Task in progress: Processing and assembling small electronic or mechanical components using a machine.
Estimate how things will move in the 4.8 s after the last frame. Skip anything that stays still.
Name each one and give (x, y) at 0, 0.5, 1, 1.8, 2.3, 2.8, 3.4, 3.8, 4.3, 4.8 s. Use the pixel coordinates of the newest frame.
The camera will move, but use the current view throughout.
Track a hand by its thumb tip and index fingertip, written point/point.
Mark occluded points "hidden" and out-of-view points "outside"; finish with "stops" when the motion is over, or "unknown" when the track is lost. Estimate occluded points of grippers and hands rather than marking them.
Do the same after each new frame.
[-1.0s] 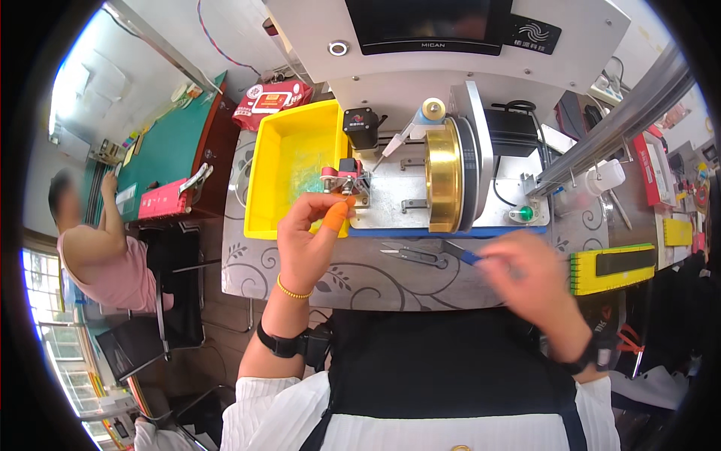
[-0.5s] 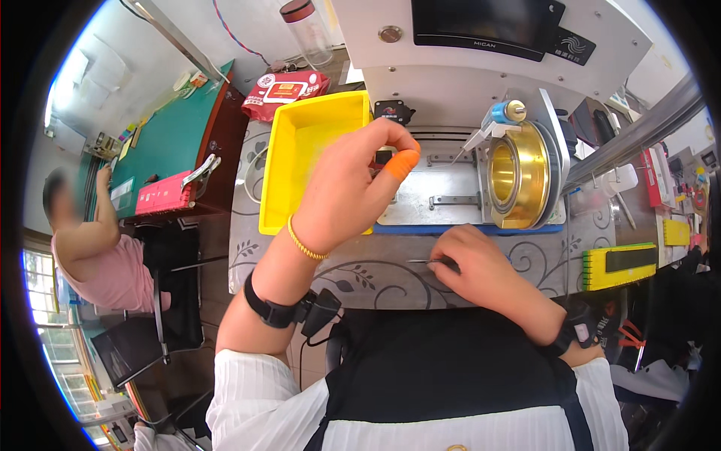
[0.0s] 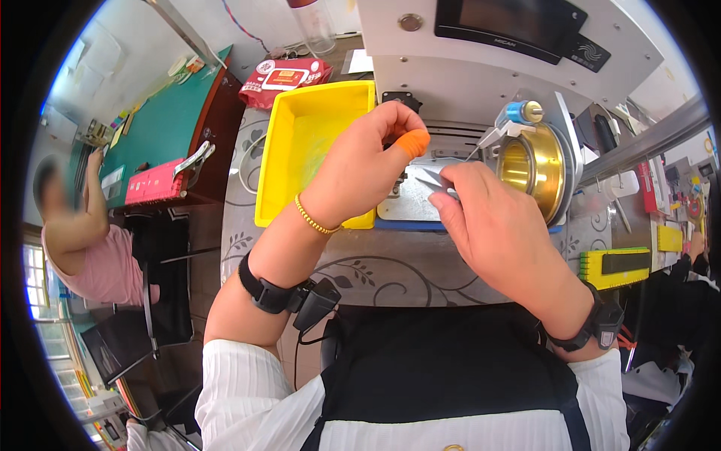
dark metal thread snips: (439, 185) (424, 169) (432, 206) (448, 250) (451, 258) (420, 300) (434, 297) (434, 320) (436, 328) (437, 333)
blue-handled flat blade: hidden hidden hidden (470, 238) (470, 238) (482, 247) (457, 316) (451, 324) (460, 338) (458, 334)
left hand: (422, 143)/(421, 137) (422, 143)/(419, 139) (400, 131)/(397, 127) (301, 167)/(294, 148) (406, 276)/(411, 282) (431, 261)/(442, 273) (435, 301)/(441, 306) (435, 330)/(428, 334) (438, 336)/(434, 339) (435, 344)/(434, 340)
right hand: (438, 207)/(457, 189) (433, 187)/(450, 184) (433, 214)/(449, 205) (481, 252)/(489, 239) (451, 269)/(455, 254) (486, 256)/(498, 244) (473, 320)/(459, 306) (461, 329)/(454, 341) (474, 335)/(467, 352) (468, 336)/(462, 355)

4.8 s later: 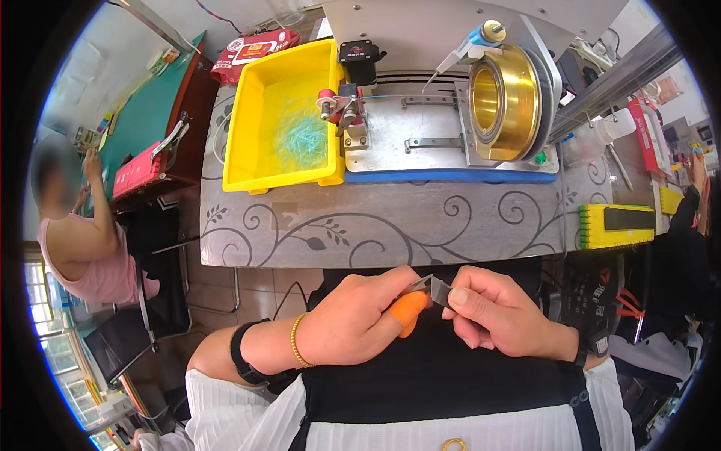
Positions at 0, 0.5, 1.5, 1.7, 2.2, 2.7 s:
dark metal thread snips: (411, 289) (409, 269) (397, 301) (399, 302) (384, 317) (418, 236)
blue-handled flat blade: (442, 293) (436, 300) (431, 302) (434, 305) (491, 271) (432, 207)
left hand: (415, 305)/(414, 301) (403, 283)/(421, 278) (415, 315)/(412, 297) (412, 315)/(411, 299) (419, 322)/(414, 317) (423, 216)/(438, 211)
right hand: (453, 294)/(449, 319) (446, 304)/(446, 321) (440, 304)/(442, 328) (444, 303)/(443, 329) (488, 233)/(473, 257) (472, 217)/(472, 182)

